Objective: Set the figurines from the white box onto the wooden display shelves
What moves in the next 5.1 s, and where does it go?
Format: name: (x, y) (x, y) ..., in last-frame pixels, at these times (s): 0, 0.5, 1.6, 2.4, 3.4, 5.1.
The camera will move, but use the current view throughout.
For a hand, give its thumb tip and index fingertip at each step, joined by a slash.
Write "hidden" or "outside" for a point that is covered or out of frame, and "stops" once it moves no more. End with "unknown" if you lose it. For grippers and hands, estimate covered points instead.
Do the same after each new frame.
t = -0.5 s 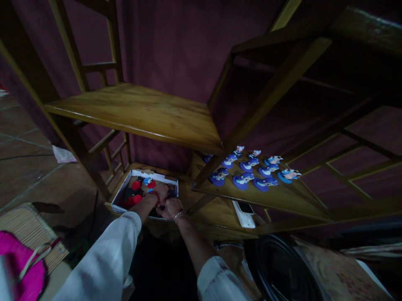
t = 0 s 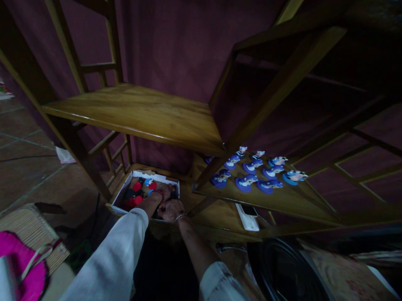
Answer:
right hand: (160, 210)/(158, 209) (158, 210)/(161, 208) (153, 212)/(154, 209) (153, 214)/(155, 211) (152, 213)/(154, 210) (158, 214)/(155, 212)

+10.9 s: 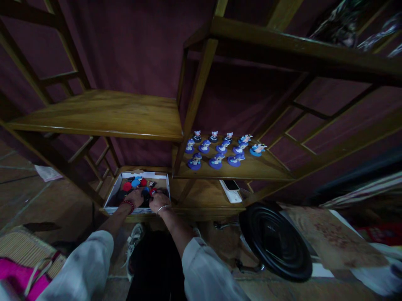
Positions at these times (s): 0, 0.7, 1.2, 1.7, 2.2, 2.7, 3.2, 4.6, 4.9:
left hand: (141, 195)/(145, 189) (145, 195)/(147, 192) (145, 199)/(149, 195) (145, 200)/(150, 198) (144, 192)/(147, 190) (145, 194)/(148, 192) (146, 194)/(148, 193) (145, 198)/(147, 197) (148, 196)/(150, 192)
right hand: (151, 200)/(152, 198) (151, 201)/(151, 199) (150, 202)/(150, 199) (152, 203)/(148, 201) (152, 201)/(149, 201) (152, 202)/(148, 200) (155, 194)/(152, 192) stops

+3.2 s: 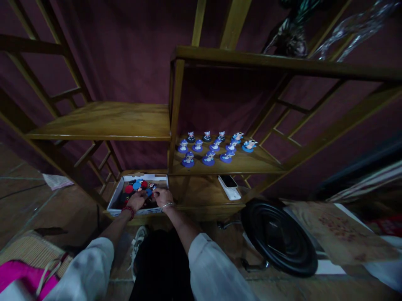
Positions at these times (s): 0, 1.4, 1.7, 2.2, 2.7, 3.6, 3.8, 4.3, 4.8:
small white and purple figurine: (154, 189) (150, 189) (152, 192) (154, 197) (162, 207) (185, 210) (188, 212) (198, 211) (201, 208)
left hand: (146, 195)/(148, 193) (145, 198)/(148, 198) (148, 196)/(150, 193) (154, 200)/(155, 194) (159, 207)/(161, 200) (183, 213)/(184, 205) (186, 213)/(186, 206) (201, 215)/(195, 204) (204, 214)/(200, 204)
right hand: (155, 194)/(152, 193) (154, 193)/(150, 191) (153, 194)/(151, 191) (154, 199)/(155, 196) (161, 210)/(161, 206) (190, 218)/(185, 212) (194, 218)/(189, 213) (202, 215)/(203, 211) (202, 212)/(202, 200)

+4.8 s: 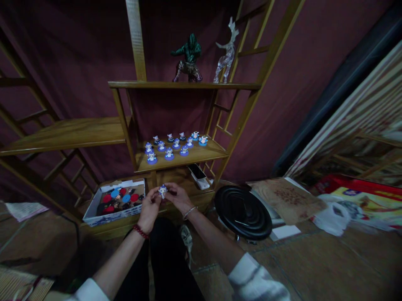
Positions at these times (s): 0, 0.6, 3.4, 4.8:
small white and purple figurine: (163, 191) (165, 191) (140, 199) (136, 196)
left hand: (164, 195)/(163, 189) (165, 196)/(163, 191) (140, 203)/(139, 200) unknown
right hand: (163, 195)/(164, 187) (165, 193)/(165, 186) (137, 203)/(140, 194) (135, 198)/(136, 194)

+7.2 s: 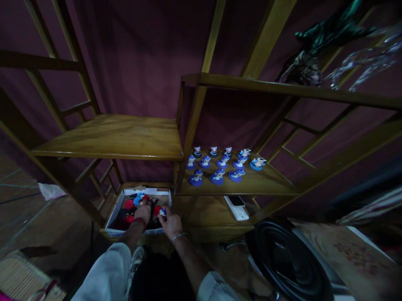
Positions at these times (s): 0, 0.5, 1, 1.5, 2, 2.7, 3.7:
small white and purple figurine: (163, 213) (163, 212) (164, 209) (165, 211) (169, 216) (171, 226) (176, 237)
figurine with light blue round base: hidden hidden hidden (155, 217) (156, 227) (159, 241) (164, 250)
right hand: (160, 215)/(162, 208) (161, 215)/(162, 209) (161, 211)/(162, 207) (162, 212)/(164, 208) (164, 219)/(165, 213) (167, 233)/(167, 222) (174, 251)/(171, 230)

